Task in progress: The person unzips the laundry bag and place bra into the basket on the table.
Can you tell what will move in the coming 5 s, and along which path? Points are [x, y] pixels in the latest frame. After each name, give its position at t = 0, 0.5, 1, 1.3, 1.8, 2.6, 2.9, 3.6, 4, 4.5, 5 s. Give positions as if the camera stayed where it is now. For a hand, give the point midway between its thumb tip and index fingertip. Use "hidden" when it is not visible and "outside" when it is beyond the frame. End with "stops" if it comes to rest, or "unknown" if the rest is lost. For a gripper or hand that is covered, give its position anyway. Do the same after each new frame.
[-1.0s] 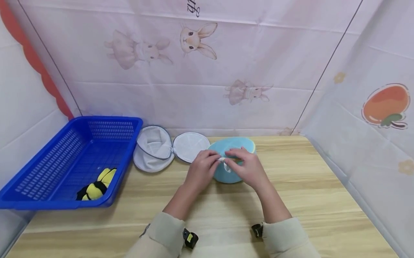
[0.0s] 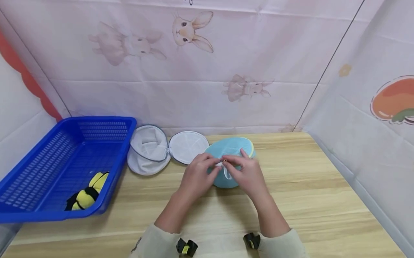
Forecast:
light blue mesh laundry bag: [230, 161] [228, 161] [226, 161] [226, 162] [226, 162] [227, 163] [226, 165] [225, 165] [225, 166] [225, 167] [224, 169]
right hand: [220, 161] [220, 160] [223, 160] [223, 160] [222, 162] [225, 160] [222, 162] [220, 166] [225, 163] [229, 162] [223, 167]

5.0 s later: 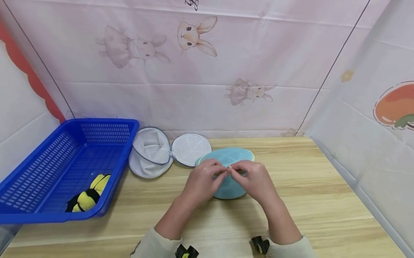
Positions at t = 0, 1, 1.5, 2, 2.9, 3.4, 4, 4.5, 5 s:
left hand: [225, 173] [219, 171] [225, 174] [218, 169] [221, 169] [216, 165] [219, 167] stops
right hand: [225, 170] [233, 168] [228, 171] [235, 167] [235, 165] stops

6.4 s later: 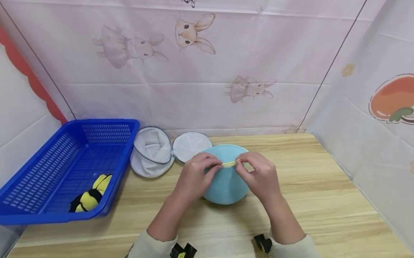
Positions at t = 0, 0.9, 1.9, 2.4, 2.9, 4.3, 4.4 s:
right hand: [235, 162] [227, 166] [230, 165] [232, 164] [230, 165] [228, 165] [226, 167]

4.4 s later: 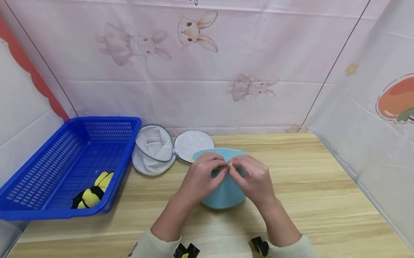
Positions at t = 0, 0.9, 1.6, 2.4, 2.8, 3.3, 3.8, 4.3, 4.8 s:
light blue mesh laundry bag: [223, 179] [221, 176] [221, 176] [220, 174] [221, 173] [222, 171] [222, 173] [222, 173] [225, 177]
left hand: [224, 168] [218, 164] [217, 164] [225, 168] [220, 165] [223, 169] [230, 174] [230, 175] [223, 178]
right hand: [228, 166] [231, 164] [235, 161] [228, 166] [235, 160] [239, 156] [235, 164] [236, 159] [250, 161]

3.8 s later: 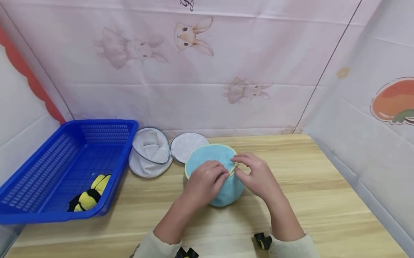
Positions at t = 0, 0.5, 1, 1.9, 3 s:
left hand: [225, 175] [226, 176] [219, 179] [225, 175] [235, 169]
right hand: [231, 165] [232, 161] [245, 162] [245, 173] [247, 171]

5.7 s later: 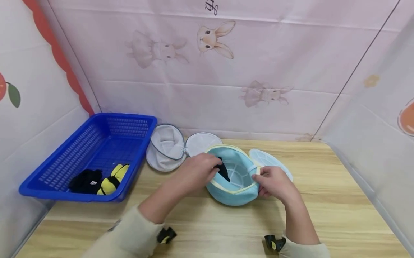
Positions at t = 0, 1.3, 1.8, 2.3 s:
small black garment: [221, 169] [227, 173] [183, 139] [124, 146]
left hand: [215, 168] [225, 173] [190, 140] [126, 147]

